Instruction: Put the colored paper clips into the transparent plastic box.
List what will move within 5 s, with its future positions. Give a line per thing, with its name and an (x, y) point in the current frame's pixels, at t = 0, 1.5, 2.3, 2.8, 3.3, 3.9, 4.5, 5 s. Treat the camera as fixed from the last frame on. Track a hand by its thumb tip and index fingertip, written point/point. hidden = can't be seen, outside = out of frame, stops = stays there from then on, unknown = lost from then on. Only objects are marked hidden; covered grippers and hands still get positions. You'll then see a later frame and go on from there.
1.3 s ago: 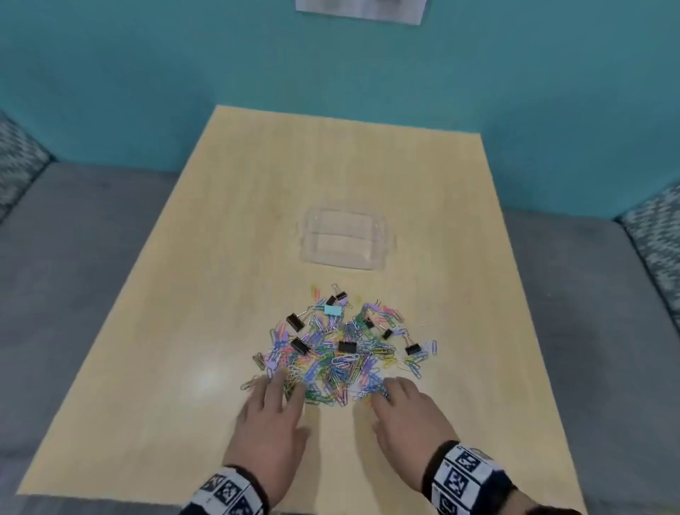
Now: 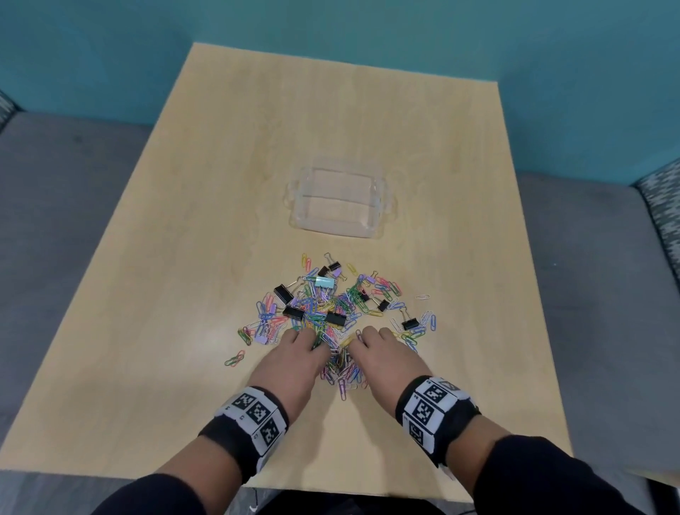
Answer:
colored paper clips: (340, 359) (335, 352) (335, 352) (326, 353) (332, 348) (336, 357) stops
left hand: (286, 384)/(314, 365) (314, 272)/(315, 252) (225, 319)/(222, 307) (292, 407)/(282, 371) (324, 373)/(328, 331) (287, 374)/(305, 368) (315, 309)/(317, 310) (317, 195)/(321, 188)
right hand: (384, 369)/(359, 349) (383, 307)/(376, 291) (421, 346)/(424, 311) (380, 406)/(380, 359) (353, 371)/(339, 327) (383, 365)/(358, 347) (362, 293)/(369, 294) (365, 198)/(363, 186)

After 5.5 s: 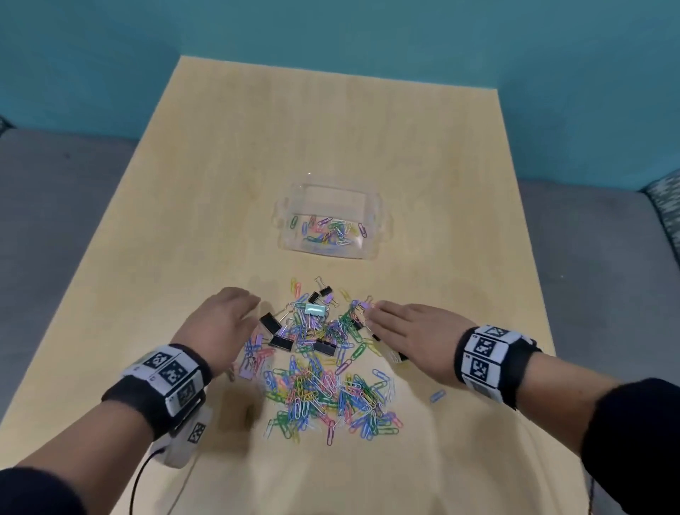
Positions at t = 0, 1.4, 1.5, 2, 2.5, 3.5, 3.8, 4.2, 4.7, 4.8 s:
colored paper clips: (327, 391) (342, 393) (344, 389) (362, 397) (326, 377) (336, 395) (332, 410) stops
black binder clip: (403, 356) hidden hidden (405, 373) (442, 349) stops
small black binder clip: (376, 337) (383, 322) (383, 321) (357, 329) stops
left hand: (251, 316)/(257, 302) (336, 431)/(341, 407) (347, 433)/(351, 409) (366, 400)/(378, 364) (384, 417)/(381, 383) (315, 416)/(305, 367) (299, 465)/(290, 404) (318, 424)/(320, 372) (292, 414)/(315, 395) (289, 410)/(310, 398)
right hand: (410, 349)/(372, 318) (407, 375)/(398, 335) (402, 366)/(392, 322) (426, 412)/(403, 389) (464, 399)/(448, 357) (357, 384)/(365, 336) (365, 441)/(366, 384) (349, 431)/(332, 376) (372, 437)/(347, 398) (368, 421)/(345, 391)

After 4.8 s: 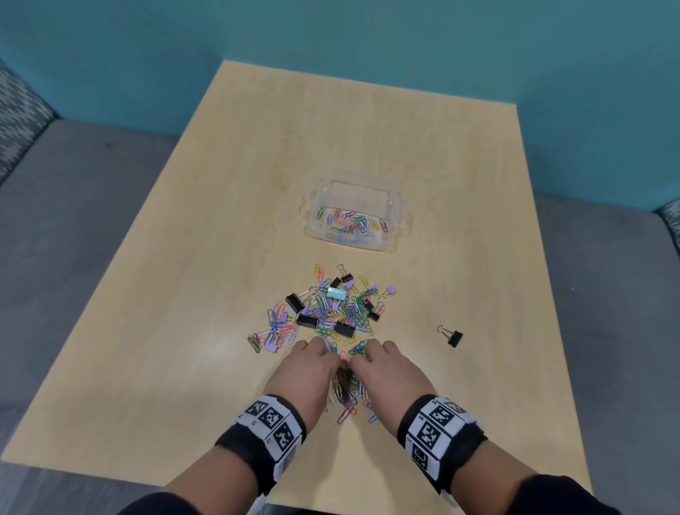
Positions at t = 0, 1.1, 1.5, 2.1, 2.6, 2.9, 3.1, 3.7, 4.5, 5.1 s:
left hand: (309, 381)/(329, 372) (339, 202)/(342, 197) (290, 392)/(291, 392) (316, 437)/(311, 368) (325, 416)/(334, 369) (301, 413)/(324, 395) (297, 409)/(320, 391) (328, 325)/(336, 330) (303, 352)/(311, 336) (314, 437)/(316, 385)
right hand: (383, 397)/(362, 368) (366, 207)/(364, 201) (431, 417)/(420, 407) (384, 430)/(379, 366) (363, 405)/(356, 365) (384, 398)/(369, 385) (387, 402)/(368, 375) (383, 332)/(369, 336) (405, 360)/(391, 339) (404, 426)/(386, 392)

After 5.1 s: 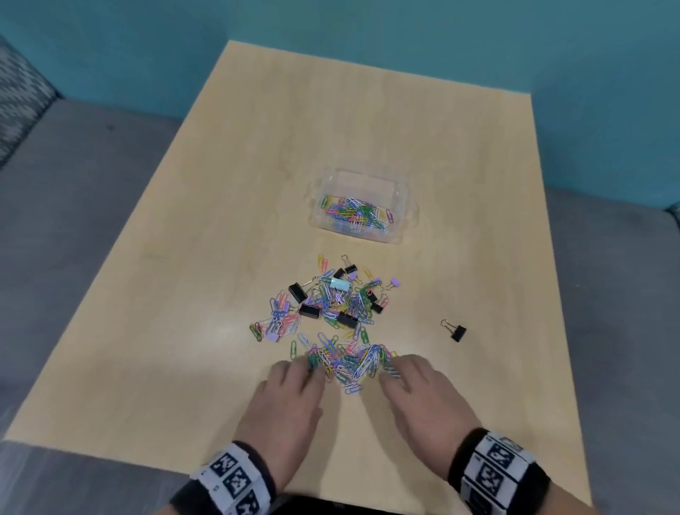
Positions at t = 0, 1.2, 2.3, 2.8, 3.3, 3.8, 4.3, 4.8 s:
small purple binder clip: (272, 337) (272, 337) hidden hidden (245, 316) (253, 297) stops
left hand: (314, 427)/(317, 376) (298, 376)/(319, 369) (293, 204)/(301, 187) (284, 339)/(266, 338) (256, 313)/(245, 319) (260, 327)/(281, 306) (235, 359)/(242, 328) (279, 340)/(284, 315)
right hand: (404, 418)/(387, 384) (391, 372)/(362, 357) (386, 216)/(384, 201) (392, 393)/(383, 364) (388, 405)/(381, 373) (389, 414)/(381, 383) (396, 417)/(388, 388) (396, 419)/(389, 388)

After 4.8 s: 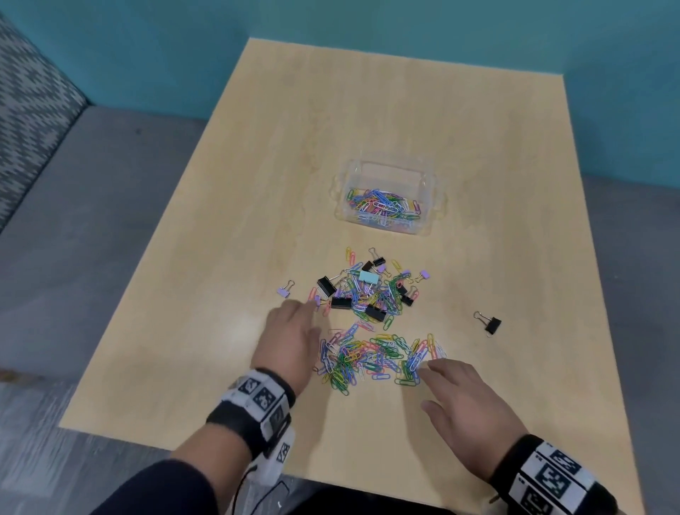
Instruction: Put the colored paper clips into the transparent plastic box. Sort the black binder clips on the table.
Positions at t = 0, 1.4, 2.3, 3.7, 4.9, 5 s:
large black binder clip: (341, 303) (341, 303) (348, 303) (295, 298) stops
large black binder clip: (375, 312) (375, 312) (375, 312) (368, 318) (306, 313) (301, 314)
small black binder clip: (407, 301) (407, 301) (406, 297) hidden (470, 315) (470, 315)
small purple binder clip: (317, 301) (281, 294) stops
left hand: (311, 333)/(315, 308) (340, 360)/(326, 335) (342, 310)/(332, 304) (362, 321)/(352, 308) (312, 318)/(305, 317) (307, 323)/(300, 316)
right hand: (432, 412)/(423, 381) (413, 392)/(420, 341) (413, 301)/(412, 291) (418, 300)/(415, 289) (425, 385)/(404, 344) (418, 382)/(394, 345)

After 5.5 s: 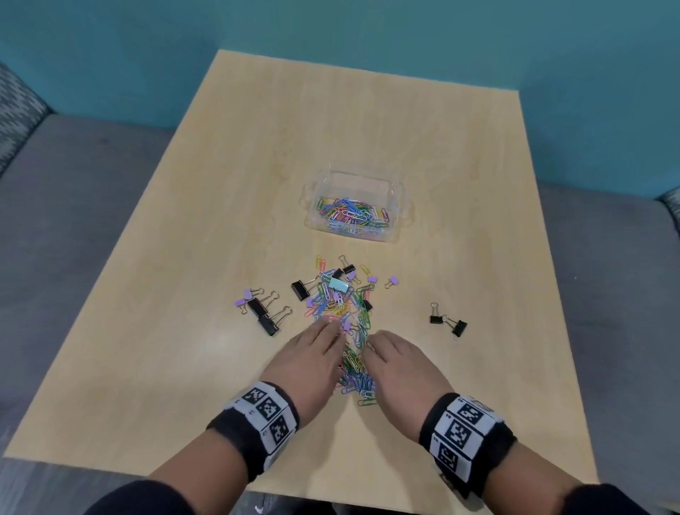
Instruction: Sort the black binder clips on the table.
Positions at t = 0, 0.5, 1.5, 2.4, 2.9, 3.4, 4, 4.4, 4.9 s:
colored paper clips: (354, 366) (354, 368) (338, 376) stops
small black binder clip: (368, 305) (375, 318) hidden (384, 310) (355, 328) (355, 328) (399, 319) (453, 312) (453, 311)
small purple binder clip: (346, 323) (346, 323) (282, 329) (272, 319) (272, 319) (272, 319) hidden hidden hidden
left hand: (339, 368)/(334, 339) (338, 364)/(341, 342) (282, 333)/(288, 322) (293, 349)/(292, 338) (295, 351)/(295, 341) (305, 357)/(308, 346) (299, 347)/(302, 335) (302, 303)/(306, 299) (300, 306)/(304, 306)
right hand: (384, 384)/(366, 355) (377, 373)/(365, 339) (376, 321)/(374, 310) (370, 319)/(373, 320) (384, 318)/(378, 313) (396, 401)/(374, 371) (422, 367)/(406, 338) (435, 368)/(429, 352) (389, 310)/(371, 270)

